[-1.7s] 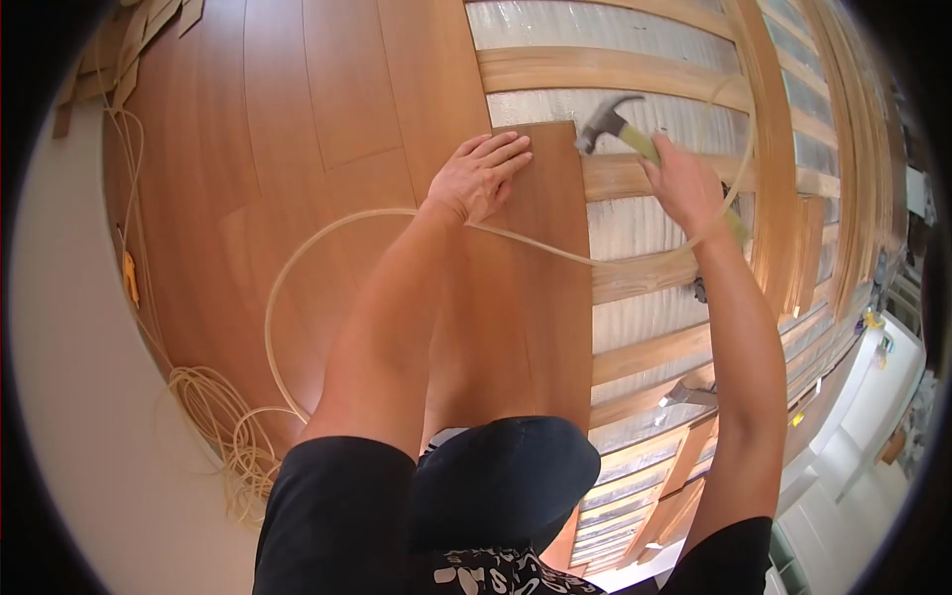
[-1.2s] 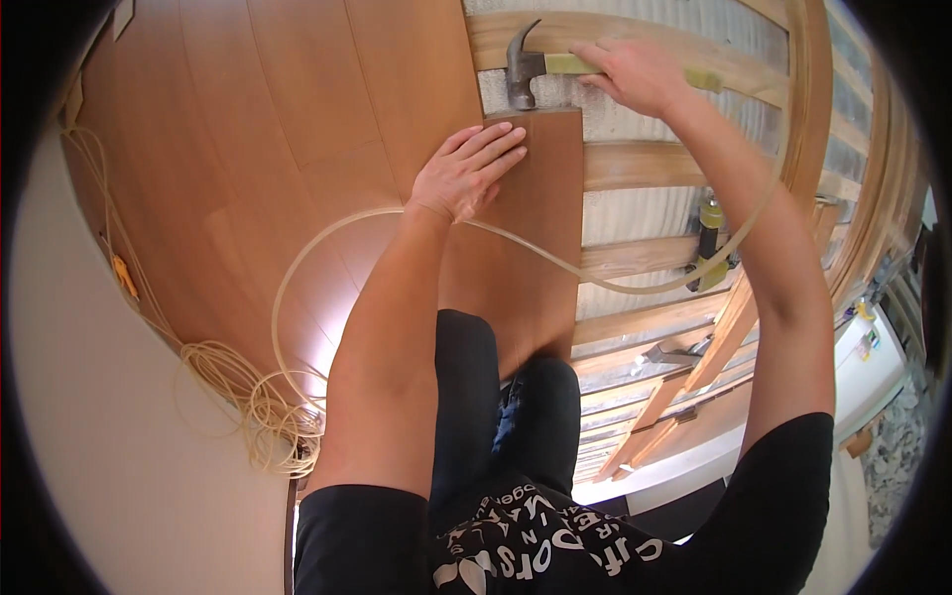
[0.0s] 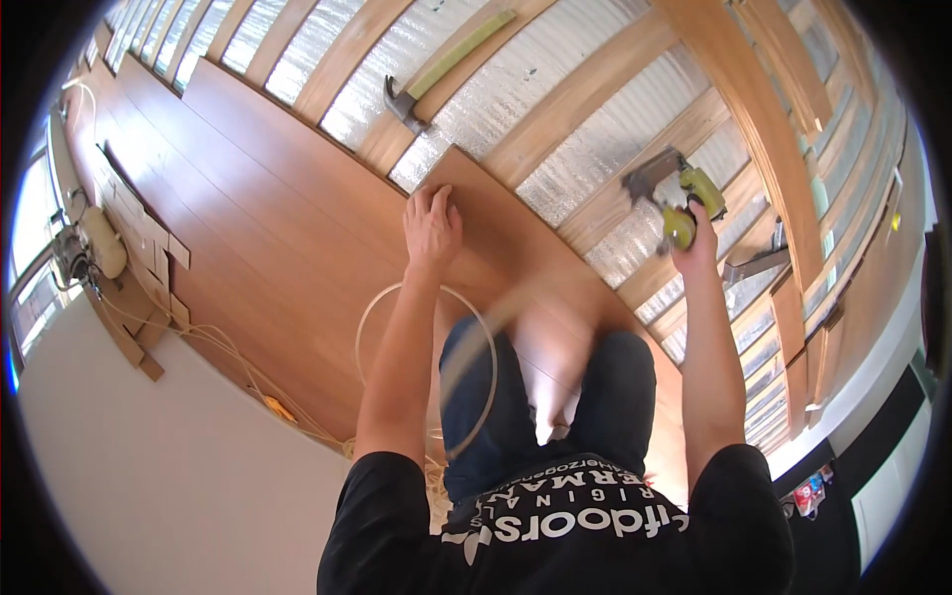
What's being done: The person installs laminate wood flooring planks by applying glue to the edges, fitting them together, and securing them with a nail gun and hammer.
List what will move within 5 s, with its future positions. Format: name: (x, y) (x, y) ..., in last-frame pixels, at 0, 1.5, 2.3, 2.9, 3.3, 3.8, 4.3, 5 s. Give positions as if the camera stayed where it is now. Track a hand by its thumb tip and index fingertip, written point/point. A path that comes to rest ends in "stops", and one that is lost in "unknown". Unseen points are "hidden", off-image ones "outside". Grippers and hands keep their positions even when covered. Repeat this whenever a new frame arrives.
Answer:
yellow-green pneumatic nail gun: (678, 193) (524, 196) (596, 263) (598, 266) (607, 282) (646, 330) (649, 335) (660, 338)
cream air hose: (469, 335) (485, 459) (452, 372) (434, 383) (437, 389) (443, 374) (478, 418) (480, 411)
left hand: (449, 210)/(442, 182) (445, 139)/(445, 134) (432, 137)/(431, 135) (428, 137)/(428, 135) (427, 134)/(424, 133) (419, 131)/(417, 127) (587, 239)/(592, 237) (586, 236)/(592, 231)
right hand: (691, 205)/(685, 204) (499, 238)/(505, 220) (577, 299)/(584, 273) (575, 302)/(576, 278) (583, 317)/(582, 291) (623, 353)/(631, 327) (627, 357)/(629, 331) (639, 361)/(636, 339)

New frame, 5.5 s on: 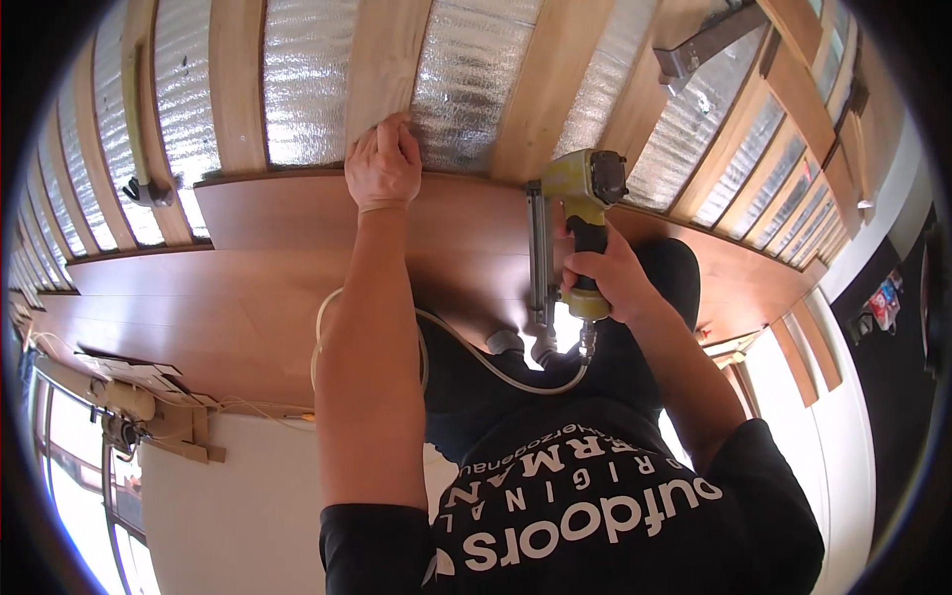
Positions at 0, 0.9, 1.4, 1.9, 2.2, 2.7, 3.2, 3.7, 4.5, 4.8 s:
yellow-green pneumatic nail gun: (577, 226) (641, 245) (652, 244) (662, 244) (646, 242) (735, 237) (737, 205) (734, 231) (704, 260) (708, 262)
cream air hose: (461, 345) (483, 311) (487, 303) (486, 308) (489, 310) (543, 234) (577, 224) (614, 232) (623, 354) (616, 353)
left hand: (401, 127)/(404, 116) (386, 127)/(386, 117) (384, 127)/(385, 118) (383, 128)/(385, 118) (384, 127)/(385, 118) (382, 125)/(382, 113) (367, 128)/(366, 118) (580, 150)/(583, 147) (566, 150)/(570, 143) (562, 150)/(566, 145)
right hand: (571, 267)/(564, 231) (633, 275)/(623, 237) (648, 274)/(637, 235) (657, 270)/(646, 234) (643, 269)/(631, 229) (728, 253)/(727, 235) (732, 214)/(732, 205) (722, 249)/(721, 234) (699, 283)/(693, 258) (705, 284)/(699, 258)

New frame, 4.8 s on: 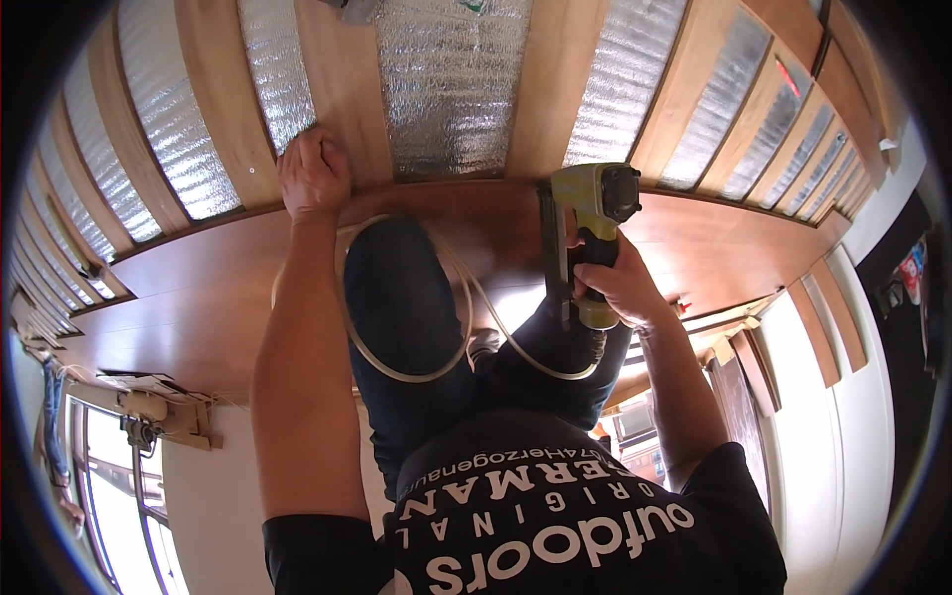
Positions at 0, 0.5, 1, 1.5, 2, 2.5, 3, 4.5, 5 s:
yellow-green pneumatic nail gun: (589, 235) (698, 248) (673, 230) (682, 233) (685, 234) (746, 199) (745, 199) (744, 233) (748, 239)
cream air hose: (409, 376) (452, 231) (490, 256) (508, 256) (526, 253) (564, 225) (583, 226) (619, 224) (598, 202)
left hand: (326, 144)/(327, 137) (318, 145)/(320, 134) (310, 145)/(309, 134) (308, 145)/(307, 136) (304, 144)/(304, 133) (300, 145)/(300, 135) (290, 133)/(282, 128) (533, 155)/(541, 148) (535, 156)/(542, 145)
right hand: (580, 271)/(575, 230) (686, 274)/(680, 234) (671, 261)/(662, 217) (679, 261)/(669, 224) (680, 263)/(676, 232) (741, 207)/(742, 203) (738, 205)/(738, 197) (744, 258)/(735, 224) (746, 262)/(741, 229)

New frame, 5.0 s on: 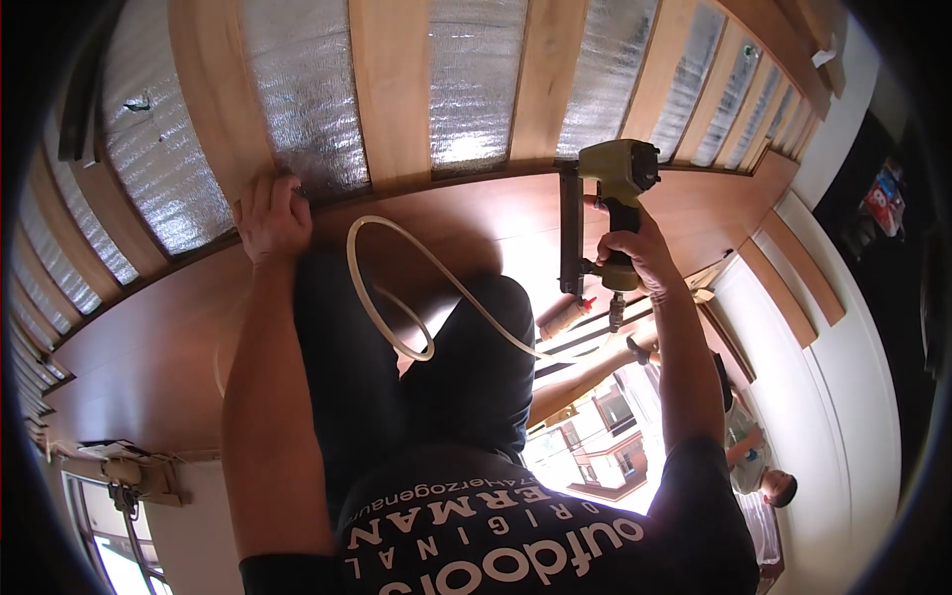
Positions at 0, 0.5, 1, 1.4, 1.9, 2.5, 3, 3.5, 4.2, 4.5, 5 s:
yellow-green pneumatic nail gun: (610, 208) (598, 218) (630, 265) (602, 327) (589, 354) (588, 361) (551, 381) (497, 574) (269, 54) (267, 67) (267, 67)
cream air hose: (372, 220) (389, 226) (364, 253) (398, 270) (466, 278) (401, 447) outside hidden (125, 384) (284, 381) (284, 381)
left hand: (291, 193)/(295, 179) (282, 189)/(287, 178) (273, 189)/(275, 174) (286, 183)/(288, 169) (363, 159)/(351, 130) (387, 377)/(341, 352) (285, 558)/(251, 555) unknown
right hand: (609, 242)/(601, 197) (573, 254)/(568, 212) (599, 286)/(610, 247) (579, 339)/(592, 316) (582, 331)/(606, 300) (592, 327)/(593, 315) (570, 339)/(568, 325) (544, 434)/(520, 405) (304, 56)/(311, 56) (278, 110)/(288, 107) (514, 289)/(518, 273)

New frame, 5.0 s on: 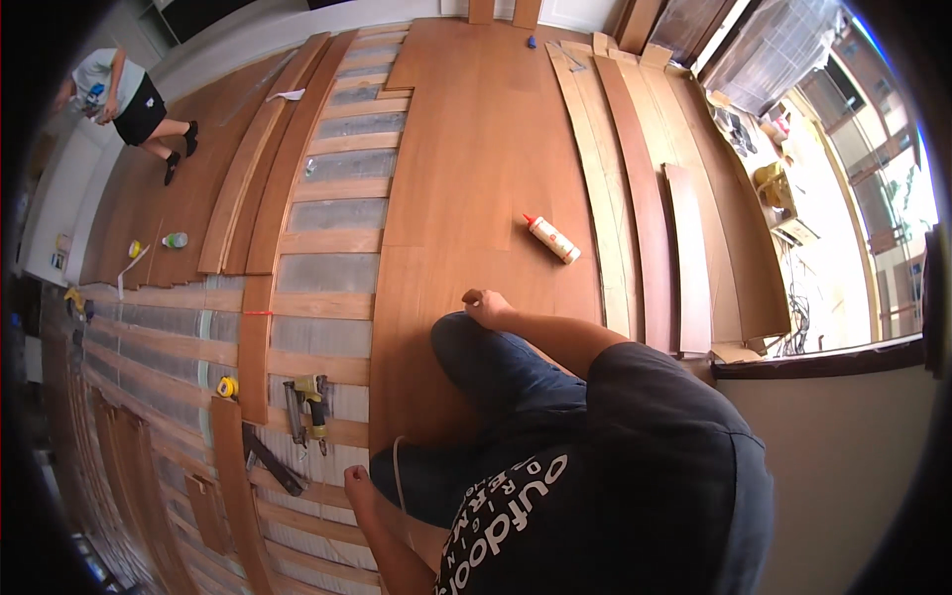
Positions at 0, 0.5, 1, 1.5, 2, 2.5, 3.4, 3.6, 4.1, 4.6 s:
cream air hose: (399, 469) (399, 469) outside (455, 574) (365, 579) stops
glue bottle with red nozzle: (552, 239) (552, 239) (552, 239) (552, 239) (552, 239) (552, 239) (548, 240) (567, 219) hidden hidden
left hand: (363, 464)/(362, 466) (443, 437)/(429, 440) (368, 544)/(367, 543) (540, 532)/(541, 532) (485, 526)/(482, 523) (503, 520)/(505, 516) (465, 545)/(459, 545) (439, 536)/(433, 534) (339, 426)/(321, 424) (330, 424)/(314, 421)
right hand: (471, 309)/(470, 302) (607, 330)/(607, 332) (510, 259)/(503, 258) (543, 324)/(542, 325) (530, 304)/(531, 308) (539, 334)/(535, 327) (544, 248)/(552, 233) (558, 227)/(570, 214) (427, 223)/(420, 205) (334, 245)/(329, 226)

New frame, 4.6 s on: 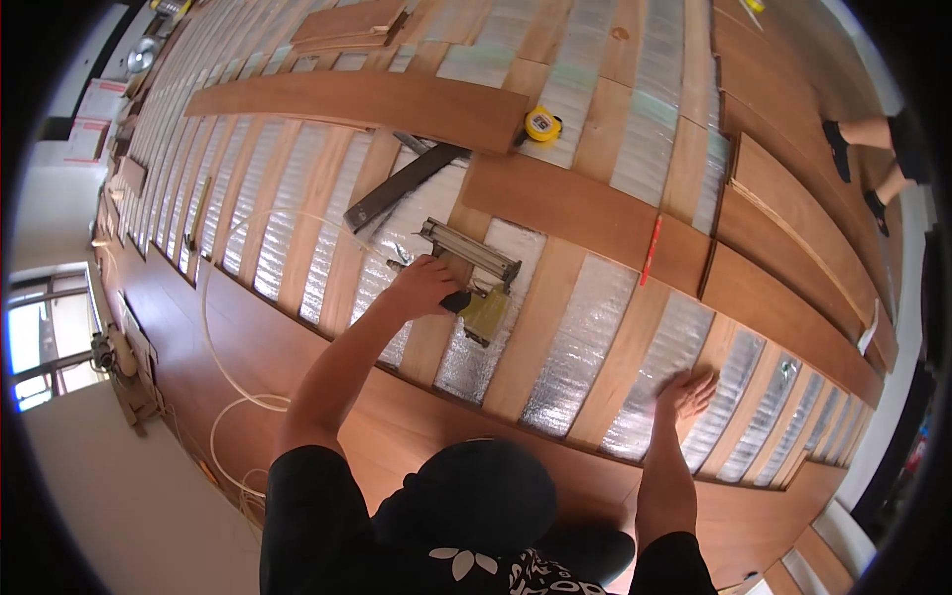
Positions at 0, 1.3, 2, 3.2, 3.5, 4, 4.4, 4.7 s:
yellow-green pneumatic nail gun: (469, 283) (418, 286) (418, 286) (418, 286) (418, 286) hidden hidden hidden
long brown flooring plank: (350, 98) (382, 230) (397, 219) (505, 125) (538, 118) (514, 115) (535, 95) (535, 95)
long brown flooring plank: hidden (369, 113) (369, 113) (309, 109) (324, 157) (333, 232) (348, 254) (370, 316)
left hand: (447, 312)/(457, 286) (503, 367)/(509, 350) (383, 261)/(400, 248) (473, 130)/(479, 140) (420, 199)/(431, 199) (479, 334)/(495, 329) (426, 296)/(446, 279) (394, 303)/(413, 278)
right hand: (689, 370)/(713, 371) (660, 334)/(678, 315) (546, 359)/(569, 367) (665, 247)/(672, 268) (684, 230)/(684, 246) (644, 232)/(655, 228) (532, 320)/(568, 327) (635, 439)/(661, 437)

